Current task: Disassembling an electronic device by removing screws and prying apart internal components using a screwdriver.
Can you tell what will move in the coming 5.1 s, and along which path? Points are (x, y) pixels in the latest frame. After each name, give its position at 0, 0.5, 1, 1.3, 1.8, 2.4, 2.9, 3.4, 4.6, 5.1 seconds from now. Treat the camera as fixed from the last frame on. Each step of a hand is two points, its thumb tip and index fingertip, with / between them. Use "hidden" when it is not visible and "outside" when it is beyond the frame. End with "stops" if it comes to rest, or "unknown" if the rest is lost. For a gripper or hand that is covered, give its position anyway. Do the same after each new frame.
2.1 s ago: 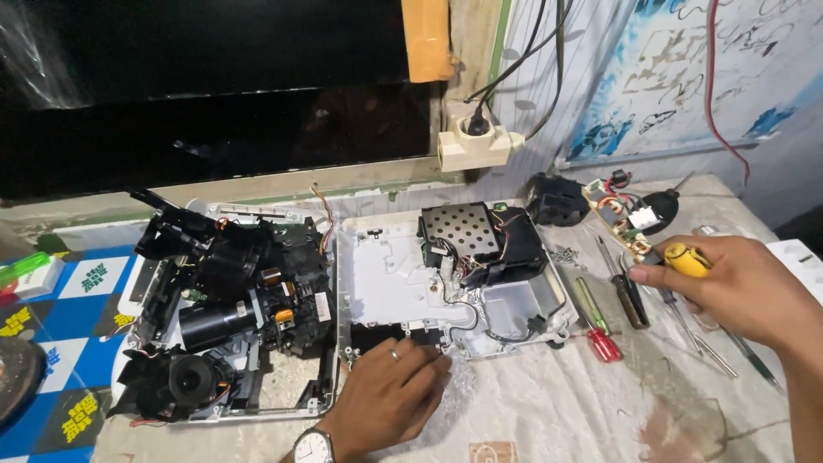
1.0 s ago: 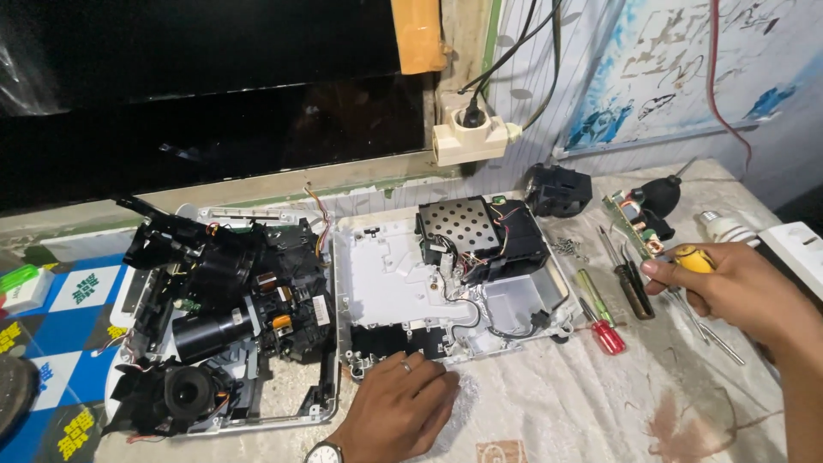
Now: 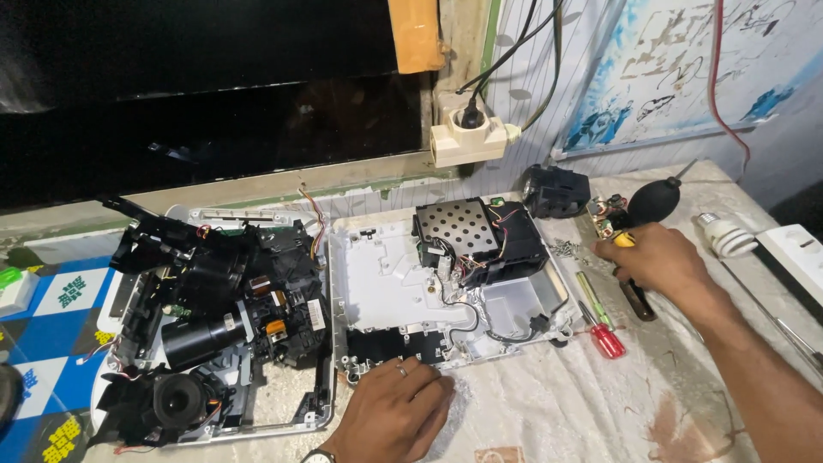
yellow-handled screwdriver: (624, 240) (593, 265) (573, 275) (574, 278) (579, 281) (588, 165) (572, 154) (585, 147) (497, 188) (496, 194)
small circuit board with wires: (607, 216) (586, 220) (586, 220) (586, 220) (586, 220) (586, 220) hidden hidden hidden hidden
left hand: (452, 394)/(444, 393) (451, 407)/(446, 399) (372, 321)/(366, 323) (368, 319)/(358, 328) (380, 323)/(371, 325) (414, 312)/(420, 307) (464, 294)/(456, 266) (452, 283)/(476, 275) (516, 350)/(509, 313) (515, 344)/(510, 315)
right hand: (592, 244)/(620, 263) (555, 269)/(587, 270) (554, 291)/(569, 295) (555, 291)/(567, 272) (550, 289)/(573, 297) (554, 165)/(555, 155) (605, 104)/(573, 142) (625, 114)/(594, 122) (521, 160)/(501, 168) (511, 170)/(495, 177)

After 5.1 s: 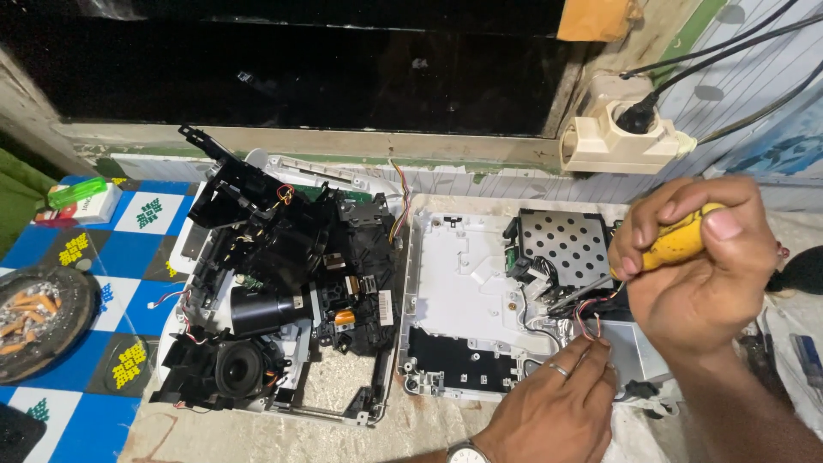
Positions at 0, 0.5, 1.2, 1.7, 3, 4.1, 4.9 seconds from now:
yellow-handled screwdriver: (671, 244) (694, 257) (649, 245) (631, 246) (641, 250) (622, 246) (631, 234)
left hand: (614, 409)/(612, 370) (622, 386)/(621, 364) (594, 294)/(591, 288) (601, 290)/(577, 287) (591, 294)/(569, 289) (591, 288)/(568, 290) (582, 288)/(564, 291)
right hand: (710, 220)/(676, 221) (716, 253)/(672, 277) (699, 213)/(619, 199) (638, 233)/(633, 203) (662, 230)/(630, 194) (644, 229)/(640, 195) (615, 232)/(627, 184)

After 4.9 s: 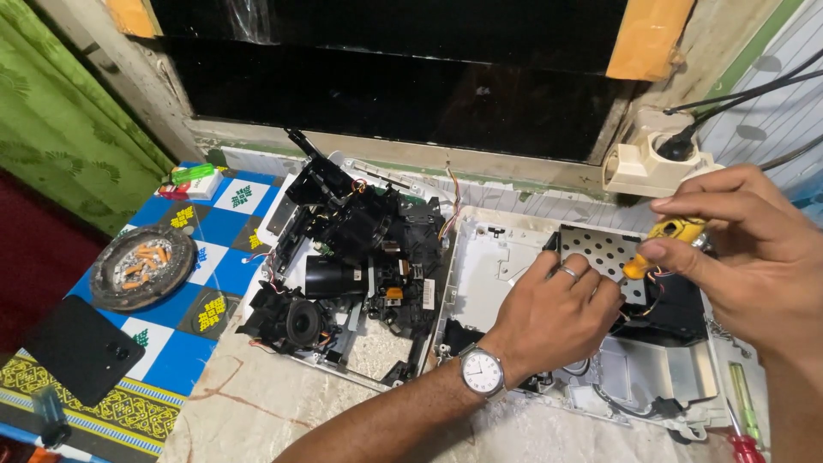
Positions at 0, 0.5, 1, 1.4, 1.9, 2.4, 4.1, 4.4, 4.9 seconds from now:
yellow-handled screwdriver: (661, 243) (658, 240) (664, 238) (667, 242) (687, 234) (720, 225) hidden outside outside
left hand: (615, 295)/(597, 297) (619, 298)/(597, 296) (603, 296)/(588, 284) (596, 292)/(585, 289) (555, 301)/(563, 305) (540, 301)/(559, 304) (610, 297)/(664, 303) (546, 306)/(581, 299) (560, 301)/(556, 290)
right hand: (646, 241)/(660, 199) (674, 235)/(657, 187) (659, 241)/(658, 191) (670, 244)/(663, 190) (699, 234)/(701, 181) (743, 228)/(761, 171) unknown

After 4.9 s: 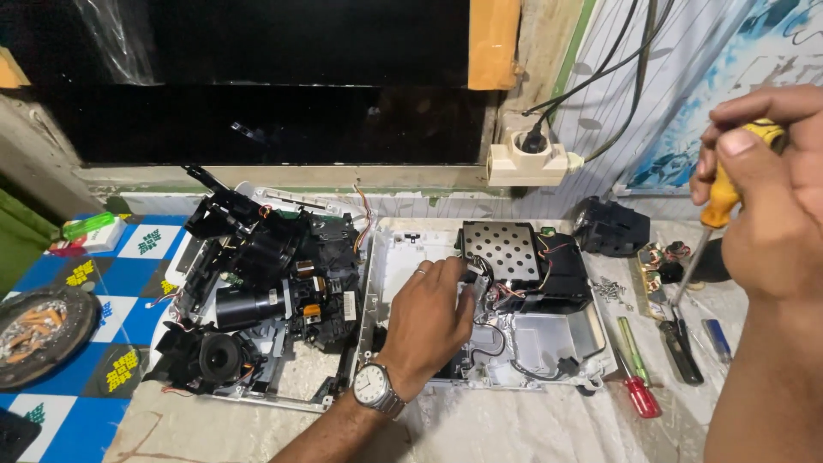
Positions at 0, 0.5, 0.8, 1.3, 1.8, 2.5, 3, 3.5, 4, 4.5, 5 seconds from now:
yellow-handled screwdriver: (728, 186) (631, 304) (614, 318) (613, 324) (623, 344) (648, 360) (668, 372) (668, 347) (629, 321) (642, 354) (636, 420)
white projector casing with perforated metal module: (482, 306) (485, 306) (485, 308) (485, 308) (485, 321) (485, 322) (484, 323) (488, 323) (491, 322) (489, 316) (493, 329)
red-handled screwdriver: (639, 395) (639, 395) (639, 395) (639, 395) (639, 395) (639, 395) (639, 396) (663, 388) stops
translucent green screwdriver: (633, 350) (633, 350) hidden hidden hidden hidden hidden (659, 324) (665, 334) (672, 346) (681, 360)
left hand: (468, 286)/(464, 278) (440, 281)/(444, 284) (374, 270)/(380, 246) (382, 275)/(377, 243) (378, 283)/(383, 244) (383, 278)/(382, 247) (376, 276)/(381, 249) (377, 282)/(383, 249) (371, 341)/(379, 328) (438, 420)/(418, 437) (452, 353)/(403, 333)
right hand: (736, 132)/(724, 108) (591, 308)/(607, 308) (591, 326)/(603, 316) (596, 328)/(602, 313) (600, 347)/(609, 330) (613, 327)/(634, 368) (637, 384)/(639, 360) (636, 347)/(646, 348) (594, 339)/(597, 321) (606, 346)/(627, 360) (592, 396)/(611, 423)

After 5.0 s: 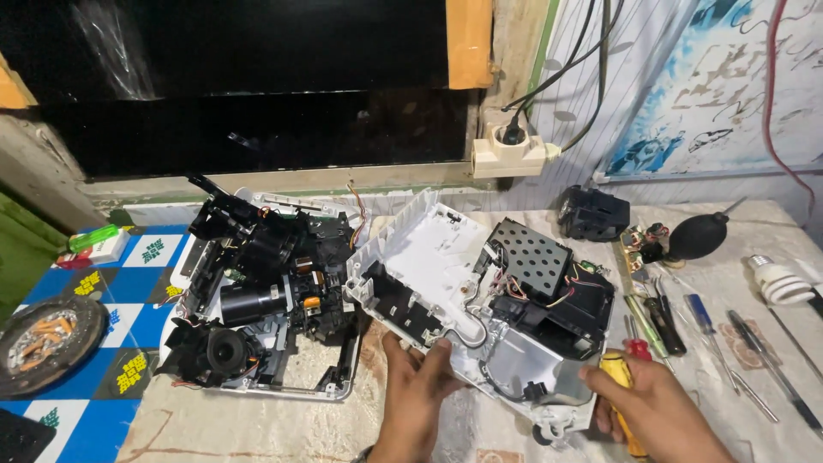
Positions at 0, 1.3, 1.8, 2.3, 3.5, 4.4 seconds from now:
yellow-handled screwdriver: (621, 392) (607, 286) (656, 377) (621, 398) (650, 312) (642, 342)
white projector casing with perforated metal module: (482, 315) (482, 309) (493, 314) (478, 291) stops
left hand: (443, 337)/(397, 324) (448, 338)/(384, 306) (424, 315)/(396, 279) (425, 274)/(396, 250) (543, 373)/(576, 350) (547, 380)/(554, 375)
right hand: (580, 372)/(599, 397) (570, 287)/(568, 296) (605, 335)/(590, 341) (579, 353)/(558, 340) (683, 288)/(653, 287) (659, 333)/(625, 353)

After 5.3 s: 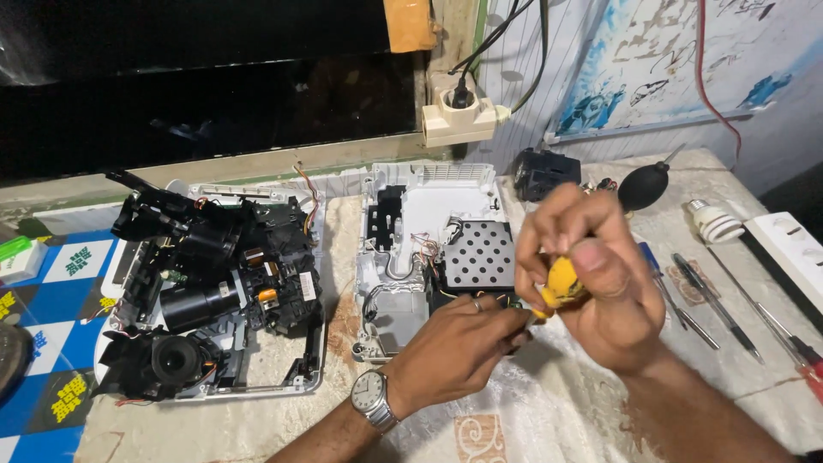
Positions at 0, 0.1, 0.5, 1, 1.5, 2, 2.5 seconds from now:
yellow-handled screwdriver: (562, 282) (576, 286) (550, 283) (541, 280) (560, 296) (552, 276) (552, 282)
left hand: (522, 347)/(528, 326) (516, 341)/(518, 332) (522, 341)/(509, 334) (524, 341)/(504, 335) (530, 344)/(524, 336) stops
right hand: (582, 261)/(569, 258) (615, 259)/(581, 258) (559, 294)/(564, 269) (567, 276)/(557, 246) (575, 303)/(545, 265) (545, 330)/(533, 246) (524, 332)/(524, 309)

